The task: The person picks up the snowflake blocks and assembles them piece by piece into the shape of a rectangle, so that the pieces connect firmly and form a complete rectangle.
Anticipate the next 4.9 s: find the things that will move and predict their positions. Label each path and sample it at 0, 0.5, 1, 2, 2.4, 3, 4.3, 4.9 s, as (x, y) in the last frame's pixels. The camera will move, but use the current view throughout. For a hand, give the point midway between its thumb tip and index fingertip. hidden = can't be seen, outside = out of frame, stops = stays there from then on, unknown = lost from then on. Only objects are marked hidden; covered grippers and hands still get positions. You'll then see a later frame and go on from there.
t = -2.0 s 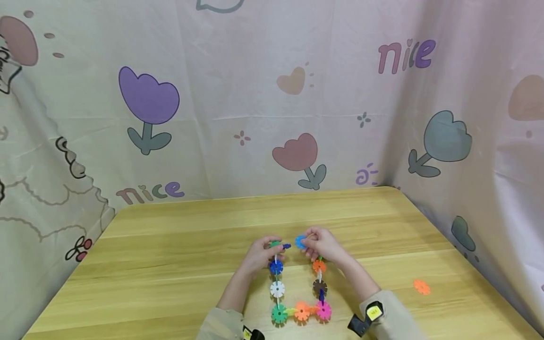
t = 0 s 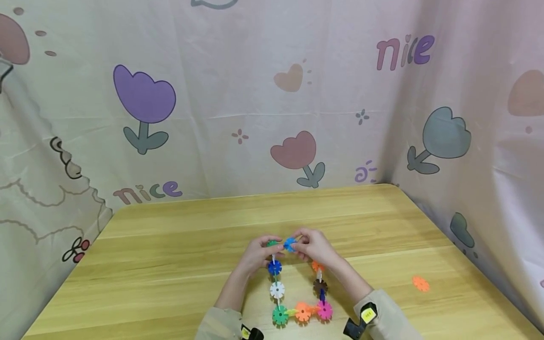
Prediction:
orange snowflake block: (421, 283) (421, 283) (420, 283) (419, 283) (419, 282) (412, 280) (361, 249) (317, 239)
right hand: (286, 245) (316, 236) (370, 240) (415, 281) (416, 287) (409, 282) (356, 249) (310, 240)

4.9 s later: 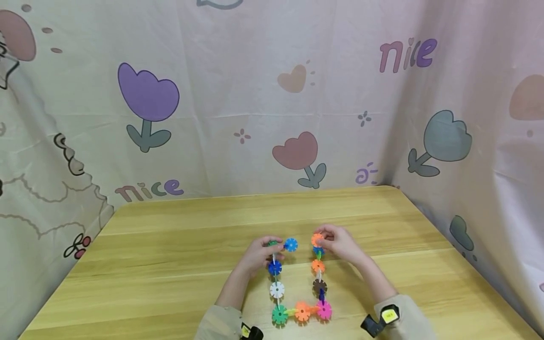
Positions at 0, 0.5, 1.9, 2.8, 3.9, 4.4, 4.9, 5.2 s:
orange snowflake block: (318, 239) (304, 240) (299, 245) stops
right hand: (311, 240) (299, 244) (295, 248) (292, 249) (294, 243) (312, 249) (307, 245) (305, 242)

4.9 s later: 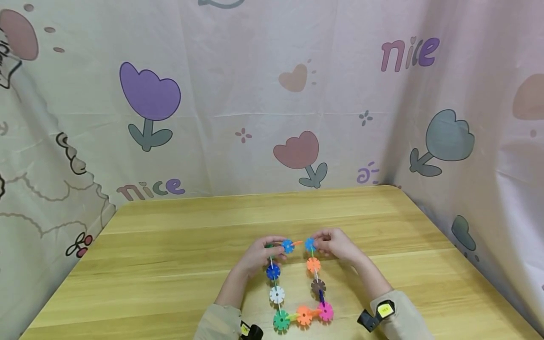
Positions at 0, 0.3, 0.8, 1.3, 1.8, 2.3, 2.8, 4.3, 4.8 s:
multicolored snowflake block frame: (296, 284) (296, 282) (296, 283) (295, 283) (295, 282) (293, 281) (291, 275) (284, 257) (282, 253)
light blue snowflake block: (288, 246) (288, 246) (287, 247) (288, 247) (286, 245) (285, 245) (280, 241) (260, 238) (254, 251)
orange snowflake block: (298, 243) (298, 243) (297, 244) (296, 246) (295, 244) (293, 243) (289, 238) (265, 229) (256, 242)
left hand: (281, 247) (281, 247) (281, 248) (280, 248) (279, 247) (277, 246) (272, 241) (252, 241) (252, 255)
right hand: (308, 244) (307, 241) (304, 243) (303, 243) (301, 243) (319, 262) (315, 292) (304, 252) (302, 236)

